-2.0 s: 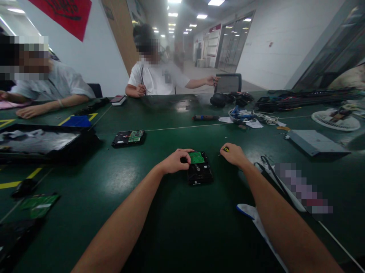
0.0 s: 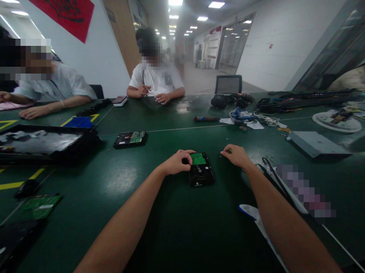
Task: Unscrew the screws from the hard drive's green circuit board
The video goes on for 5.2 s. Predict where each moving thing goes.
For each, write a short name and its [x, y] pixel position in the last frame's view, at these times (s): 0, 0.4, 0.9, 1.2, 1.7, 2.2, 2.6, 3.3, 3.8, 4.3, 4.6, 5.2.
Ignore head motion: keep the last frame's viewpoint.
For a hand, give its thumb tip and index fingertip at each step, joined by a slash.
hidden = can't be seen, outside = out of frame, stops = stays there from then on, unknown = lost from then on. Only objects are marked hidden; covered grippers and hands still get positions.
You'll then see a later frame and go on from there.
yellow and black screwdriver: [229, 151] [231, 151] [228, 152] [228, 152] [227, 152] [228, 152] [216, 146] hidden hidden [210, 140] [210, 133] [206, 135]
right hand: [222, 151]/[224, 153] [225, 152]/[225, 153] [224, 151]/[224, 152] [224, 151]/[224, 151] [223, 152]/[224, 152] [224, 150]/[224, 152] [212, 146]/[212, 147] [200, 152]/[201, 152] [201, 154]/[199, 154] [209, 141]/[202, 134] [206, 133]/[208, 126] [202, 137]/[203, 131]

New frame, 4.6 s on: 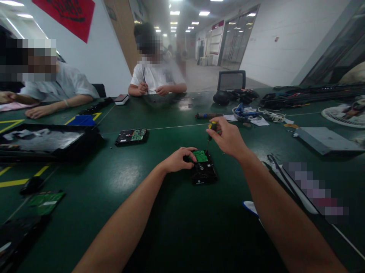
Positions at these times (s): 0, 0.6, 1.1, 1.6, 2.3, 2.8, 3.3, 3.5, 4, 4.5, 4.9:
yellow and black screwdriver: [212, 129] [208, 131] [207, 131] [207, 132] [208, 132] [206, 132] stops
right hand: [208, 129]/[210, 122] [204, 133]/[205, 127] [203, 134]/[204, 127] [203, 135]/[204, 128] [204, 134]/[205, 128] [202, 135]/[199, 127] [204, 131]/[204, 126] stops

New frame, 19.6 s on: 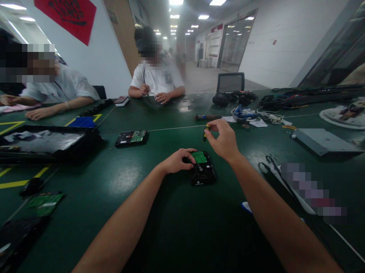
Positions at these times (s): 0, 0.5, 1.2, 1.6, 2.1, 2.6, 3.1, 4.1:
right hand: [207, 130]/[207, 126] [206, 130]/[207, 126] [206, 130]/[206, 126] [206, 130]/[206, 127] [202, 130]/[205, 129] [204, 127]/[206, 132] [204, 130]/[198, 133] [206, 128]/[202, 134]

